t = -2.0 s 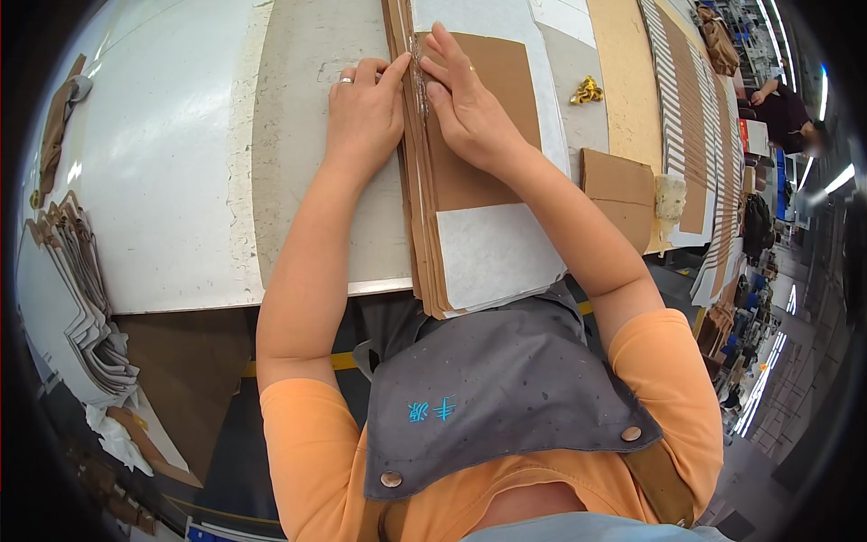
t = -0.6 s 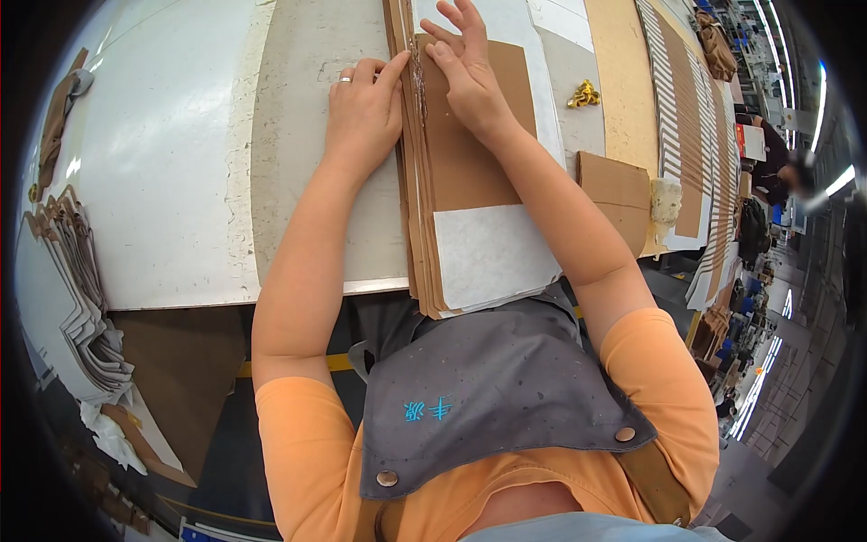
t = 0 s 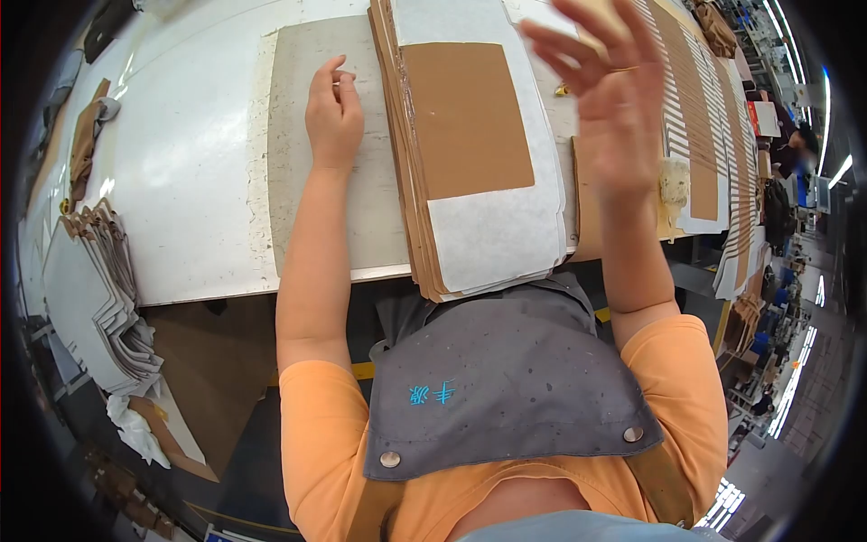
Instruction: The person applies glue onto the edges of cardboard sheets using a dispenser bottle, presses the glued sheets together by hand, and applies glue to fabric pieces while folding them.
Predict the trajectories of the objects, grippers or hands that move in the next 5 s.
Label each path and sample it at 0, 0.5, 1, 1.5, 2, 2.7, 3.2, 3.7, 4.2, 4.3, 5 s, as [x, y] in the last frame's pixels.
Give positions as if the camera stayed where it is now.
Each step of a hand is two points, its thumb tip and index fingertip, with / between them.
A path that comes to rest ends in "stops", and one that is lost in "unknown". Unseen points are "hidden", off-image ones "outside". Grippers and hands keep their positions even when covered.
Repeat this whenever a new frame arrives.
yellow patterned fabric scrap: [562, 91] [562, 91] [562, 91] [579, 83] [562, 77] [664, 165] [686, 196] [674, 144] [668, 204] [668, 207] [644, 171]
left hand: [347, 79]/[347, 62] [322, 110]/[315, 93] [487, 132]/[481, 109] [593, 108]/[588, 82] [579, 97]/[565, 65] [679, 180]/[677, 169] [710, 220]/[712, 203] [691, 169]/[695, 142] [675, 214]/[674, 197] [674, 213]/[673, 198] [636, 169]/[636, 150]
right hand: [628, 67]/outside [694, 148]/[679, 112] [679, 173]/[657, 148] [711, 224]/[701, 201] [708, 208]/[693, 182] [737, 239]/[723, 195] [702, 267]/[740, 239] [696, 270]/[713, 234] [709, 241]/[686, 211] [697, 246]/[686, 207] [694, 227]/[665, 205]

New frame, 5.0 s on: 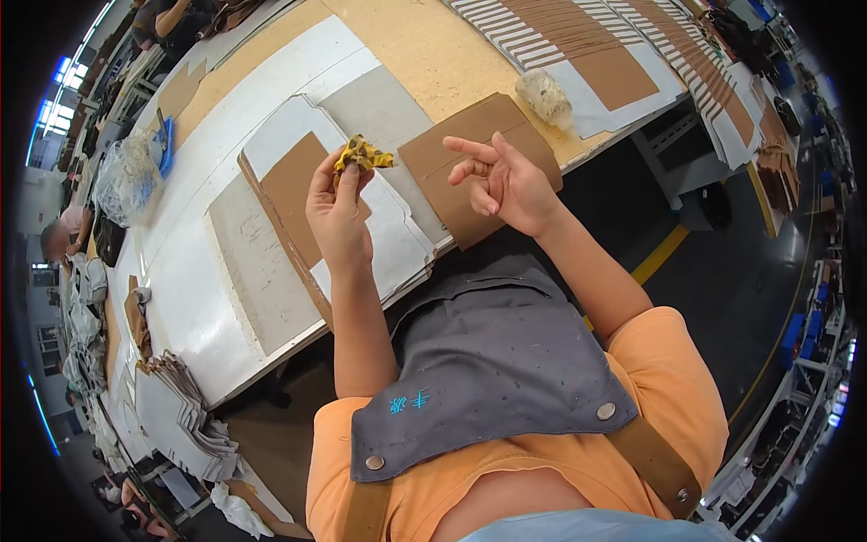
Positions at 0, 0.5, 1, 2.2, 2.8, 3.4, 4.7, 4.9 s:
yellow patterned fabric scrap: [362, 156] [374, 171] [382, 176] [231, 277] [224, 286] [222, 285] [237, 293] [228, 305]
translucent glue bottle: [545, 98] [545, 98] [545, 98] [549, 76] [450, 90] [379, 125] [308, 169] [296, 177]
left hand: [346, 164]/[344, 149] [367, 179]/[363, 155] [374, 185]/[368, 163] [235, 269]/[213, 269] [293, 259]/[281, 247] [230, 286]/[218, 293] [232, 305]/[230, 299] [221, 320]/[217, 310]
right hand: [499, 134]/[447, 146] [494, 137]/[442, 144] [472, 144]/[425, 142] [544, 71]/[548, 66] [467, 73]/[446, 87] [390, 107]/[372, 130] [314, 146]/[301, 168] [300, 155]/[290, 179]

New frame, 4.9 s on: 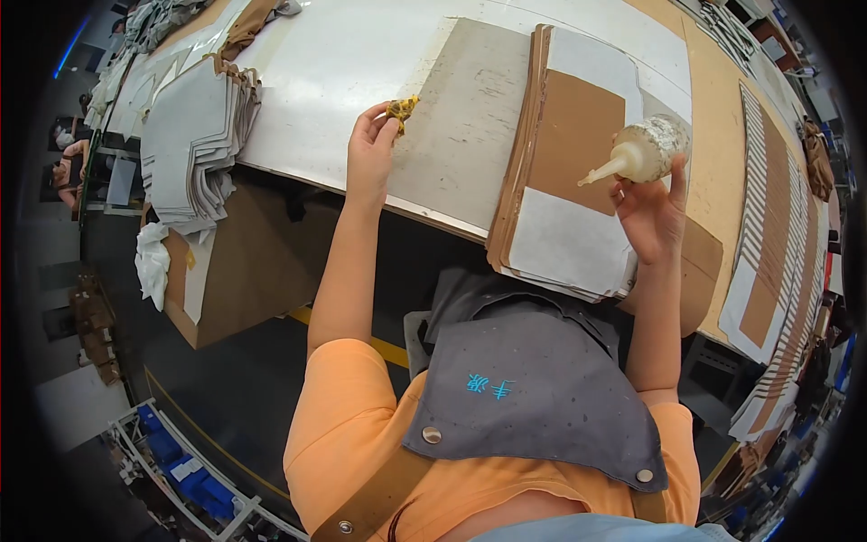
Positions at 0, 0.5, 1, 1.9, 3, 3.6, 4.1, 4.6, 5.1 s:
translucent glue bottle: [648, 149] [594, 29] [555, 10] [553, 19] [641, 247] [593, 237] [598, 238] [604, 266] [596, 264]
crumpled brown fabric scrap: hidden [235, 34] [234, 48] [241, 38] [479, 285] [455, 297] [462, 296] [445, 281] [404, 271]
left hand: [394, 118]/[394, 104] [284, 43]/[272, 48] [235, 49]/[225, 69] [254, 42]/[249, 44] [469, 276]/[468, 227] [456, 283]/[457, 232] [458, 284]/[461, 238] [434, 258]/[429, 219] [421, 251]/[397, 228]
right hand: [684, 158]/[636, 138] [626, 25]/[585, 30] outside/[542, 8] [578, 7]/[545, 19] [678, 266]/[635, 224] [627, 248]/[596, 211] [621, 254]/[606, 211] [590, 298]/[611, 228] [570, 292]/[598, 227]

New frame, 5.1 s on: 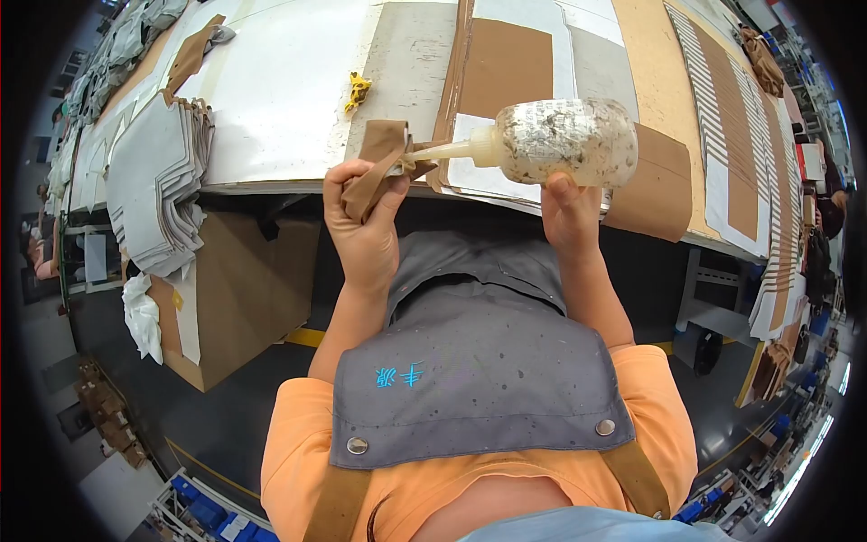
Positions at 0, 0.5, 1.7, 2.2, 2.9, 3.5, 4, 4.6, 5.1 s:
translucent glue bottle: [559, 142] [564, 123] [535, 116] [639, 72] [637, 118] [621, 123] [619, 118] [487, 108] [391, 142]
crumpled brown fabric scrap: [379, 165] [375, 155] [411, 185] [437, 231] [292, 147] [286, 126] [294, 108] stops
left hand: [394, 186]/[366, 168] [384, 175]/[352, 140] [427, 207]/[401, 169] [417, 246]/[420, 226] [291, 160]/[284, 146] [288, 138]/[281, 130] [297, 119]/[264, 118] [505, 138]/[472, 82] [400, 129]/[371, 110]
right hand: [545, 179]/[553, 124] [599, 130]/[558, 106] [548, 119]/[533, 102] [656, 84]/[626, 69] [657, 124]/[629, 112] [653, 130]/[614, 114] [639, 126]/[595, 102] [525, 105]/[457, 109] [456, 173]/[433, 181]

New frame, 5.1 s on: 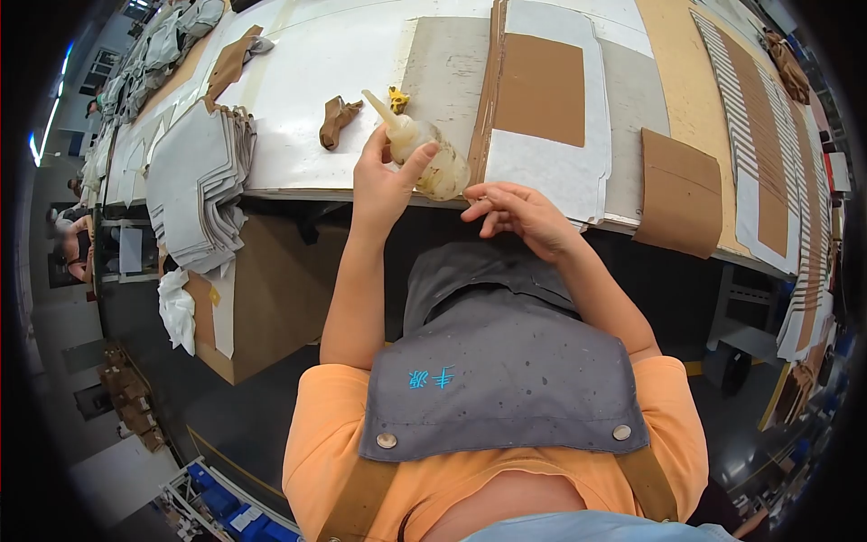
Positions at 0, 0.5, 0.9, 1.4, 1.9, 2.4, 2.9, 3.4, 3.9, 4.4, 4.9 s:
translucent glue bottle: [428, 157] [427, 197] [436, 201] [441, 209] [436, 227] [440, 236] [443, 230] [460, 205] [452, 238] [449, 259] [448, 259]
crumpled brown fabric scrap: [337, 119] [337, 119] [337, 119] [340, 115] [355, 171] [340, 187] [346, 188] [352, 186] stops
left hand: [437, 146]/[409, 126] [439, 179]/[399, 147] [340, 141]/[338, 135] [344, 126]/[329, 128] [356, 189]/[344, 169] [344, 205]/[333, 169] [335, 198]/[334, 175] [340, 201]/[338, 183] [359, 211]/[343, 174] [363, 216]/[342, 175] [365, 214]/[337, 171]
right hand: [490, 188]/[469, 195] [433, 239]/[438, 170] [432, 228]/[436, 177] [442, 237]/[449, 173] [440, 260]/[437, 190] [446, 273]/[440, 197] [455, 243]/[443, 199] [473, 226]/[444, 187] [456, 262]/[442, 187] [452, 281]/[431, 215] [450, 277]/[430, 217]

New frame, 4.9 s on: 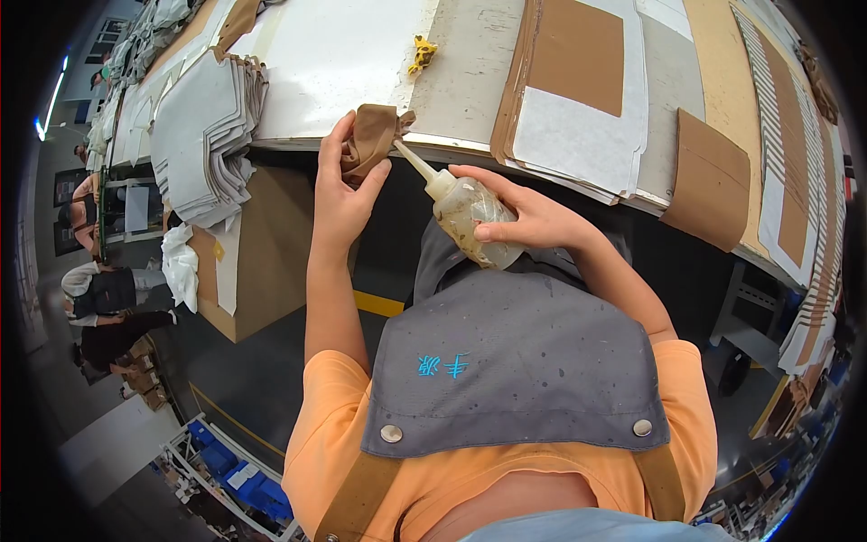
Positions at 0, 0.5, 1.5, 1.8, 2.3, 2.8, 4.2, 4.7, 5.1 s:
yellow patterned fabric scrap: [423, 53] [423, 53] [423, 53] [423, 53] [423, 53] [423, 53] [424, 120] [428, 123] [428, 128]
translucent glue bottle: [474, 220] [476, 223] [489, 121] [452, 112] [430, 126] [431, 156] [502, 202] [495, 209] [490, 208]
crumpled brown fabric scrap: [373, 138] [390, 134] [280, 68] [303, 72] stops
left hand: [384, 164]/[355, 116] [396, 161]/[377, 114] [289, 77]/[275, 79] [313, 83]/[283, 86] [424, 131]/[418, 98] [418, 150]/[433, 122] [416, 133]/[413, 119] [414, 143]/[417, 125] [413, 151]/[416, 132]
right hand: [476, 239]/[456, 172] [476, 214]/[454, 181] [498, 153]/[471, 97] [448, 143]/[460, 65] [428, 159]/[449, 78] [439, 177]/[444, 132] [498, 196]/[489, 160] [484, 215]/[492, 167] [479, 229]/[489, 164]

